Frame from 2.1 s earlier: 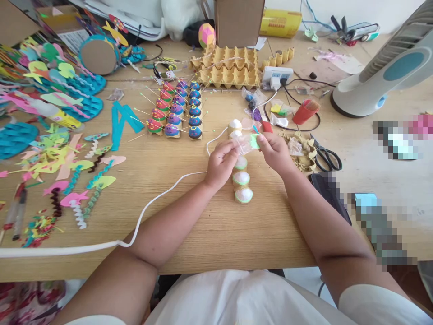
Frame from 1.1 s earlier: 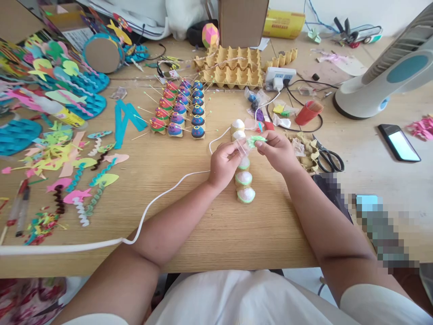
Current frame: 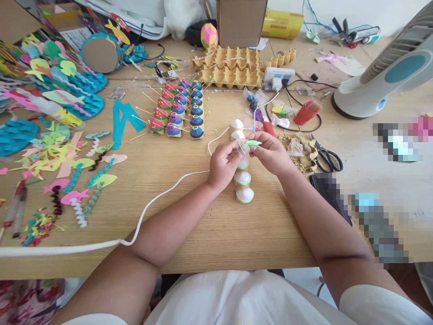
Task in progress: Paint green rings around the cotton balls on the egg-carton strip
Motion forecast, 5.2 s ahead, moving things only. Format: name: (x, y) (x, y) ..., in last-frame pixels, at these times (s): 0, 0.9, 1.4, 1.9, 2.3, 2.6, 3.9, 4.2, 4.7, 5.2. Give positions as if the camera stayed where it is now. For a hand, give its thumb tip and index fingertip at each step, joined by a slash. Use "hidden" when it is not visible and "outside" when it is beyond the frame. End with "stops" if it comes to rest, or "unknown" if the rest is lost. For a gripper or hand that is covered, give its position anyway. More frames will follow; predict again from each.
small clear plastic bag of green clay: (248, 145) (248, 145) (249, 146) (249, 146) (249, 145) (251, 143) (251, 140) (251, 141) (251, 141) (252, 137)
left hand: (246, 149)/(245, 142) (248, 150)/(247, 140) (246, 146)/(248, 144) (248, 148)/(246, 143) (243, 146)/(242, 144) (240, 144)/(239, 142) (239, 143)/(239, 137) (240, 141)/(240, 138) (243, 144)/(238, 139) (239, 142)/(236, 136)
right hand: (249, 147)/(249, 141) (253, 136)/(260, 146) (247, 146)/(254, 144) (248, 147)/(250, 142) (246, 143)/(252, 143) (250, 141)/(255, 141) (255, 135)/(257, 137) (254, 137)/(255, 138) (249, 141)/(255, 136) (255, 133)/(257, 129)

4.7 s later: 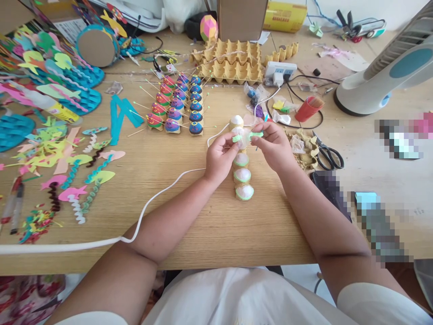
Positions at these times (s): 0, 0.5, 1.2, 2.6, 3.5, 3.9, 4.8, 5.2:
small clear plastic bag of green clay: (251, 137) (253, 134) (254, 136) (254, 145) (268, 139) (268, 148) hidden hidden
small strip of green clay: (237, 138) (235, 135) (240, 139) hidden (236, 137) (237, 140) (240, 145) (246, 143)
left hand: (244, 141)/(238, 135) (240, 139)/(237, 132) (244, 142)/(242, 135) (246, 151)/(250, 142) (242, 138)/(239, 136) (224, 127)/(226, 140) (238, 138)/(239, 151) (244, 143)/(241, 137)
right hand: (250, 137)/(255, 132) (256, 129)/(257, 125) (253, 135)/(255, 129) (243, 147)/(251, 146) (255, 139)/(263, 144) (257, 147)/(265, 140) (237, 147)/(235, 147) (253, 136)/(253, 148)

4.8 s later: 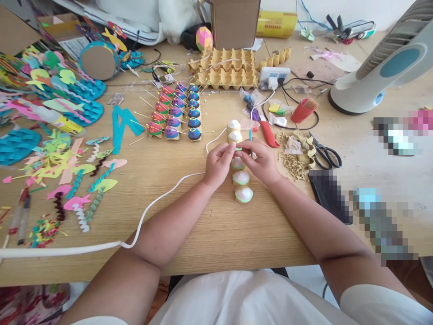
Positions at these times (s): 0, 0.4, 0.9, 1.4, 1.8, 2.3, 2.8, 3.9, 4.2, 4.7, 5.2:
small strip of green clay: (237, 149) (242, 146) (239, 147) (246, 142) (245, 147) (242, 147) (248, 145) (240, 146) (242, 145) (239, 149) (241, 143)
left hand: (234, 142)/(237, 154) (240, 146)/(238, 141) (240, 145)/(236, 156) (224, 139)/(232, 146) (245, 150)/(245, 145) (236, 141)/(234, 153) (244, 149)/(244, 145) (242, 146)/(240, 144) (239, 144)/(236, 151) (233, 142)/(237, 155) (247, 155)/(240, 139)
right hand: (234, 151)/(233, 151) (248, 140)/(250, 151) (239, 149)/(240, 154) (243, 143)/(244, 144) (247, 140)/(244, 159) (234, 154)/(236, 146) (243, 145)/(244, 152) (250, 136)/(243, 152) (238, 152)/(236, 144) (244, 145)/(248, 161) (244, 144)/(247, 153)

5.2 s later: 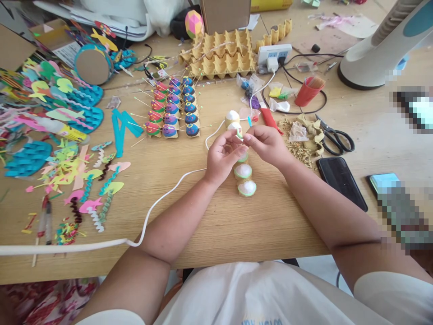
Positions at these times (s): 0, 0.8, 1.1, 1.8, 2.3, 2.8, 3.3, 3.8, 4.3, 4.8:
small strip of green clay: (239, 135) (241, 143) (243, 143) (233, 134) (234, 134) (235, 145) (235, 142) (240, 138) (247, 161) (241, 127)
left hand: (246, 147)/(239, 131) (246, 145)/(245, 143) (244, 142)/(241, 143) (231, 132)/(232, 132) (231, 134)/(234, 133) (216, 129)/(238, 140) (209, 128)/(237, 136) (241, 146)/(243, 135) (244, 167)/(243, 159) (235, 132)/(236, 128)
right hand: (241, 136)/(247, 145) (243, 137)/(246, 153) (238, 136)/(245, 146) (253, 144)/(259, 142) (256, 133)/(263, 137) (237, 147)/(234, 137) (239, 139)/(237, 139) (252, 133)/(264, 150) (255, 154)/(252, 166) (259, 115)/(245, 133)

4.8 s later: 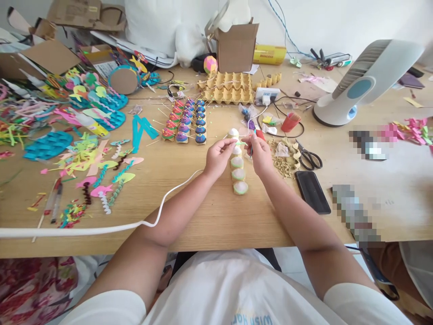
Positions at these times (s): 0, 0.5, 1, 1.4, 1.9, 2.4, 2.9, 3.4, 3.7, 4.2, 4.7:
small strip of green clay: (240, 140) (237, 146) (237, 147) (237, 146) (238, 147) (239, 149) (238, 150) (237, 148) (238, 148) stops
left hand: (236, 143)/(236, 141) (236, 144)/(238, 144) (237, 146)/(237, 146) (238, 148)/(236, 143) (238, 148)/(237, 147) (238, 146)/(236, 153) (234, 144)/(233, 154) (235, 144)/(234, 146) (242, 153)/(238, 147) (237, 147)/(235, 147) (237, 146)/(234, 149)
right hand: (254, 132)/(242, 144) (238, 146)/(238, 147) (241, 145)/(238, 146) (239, 146)/(238, 147) (239, 148)/(238, 148) (241, 146)/(240, 154) (235, 153)/(235, 145) (238, 148)/(237, 150) (240, 147)/(237, 152) (246, 144)/(238, 152) (235, 149)/(235, 149)

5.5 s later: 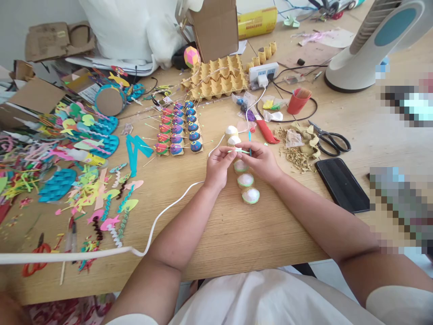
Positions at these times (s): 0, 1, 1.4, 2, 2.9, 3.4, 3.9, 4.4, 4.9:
left hand: (236, 150)/(231, 150) (234, 150)/(235, 147) (235, 149)/(237, 151) (233, 148)/(237, 151) (226, 146)/(234, 158) (230, 146)/(234, 150) (226, 146)/(233, 155) (232, 148)/(229, 143) (240, 152)/(239, 151)
right hand: (234, 155)/(233, 146) (236, 155)/(235, 146) (235, 154)/(236, 150) (238, 150)/(241, 152) (240, 150)/(244, 159) (241, 147)/(244, 152) (245, 144)/(248, 157) stops

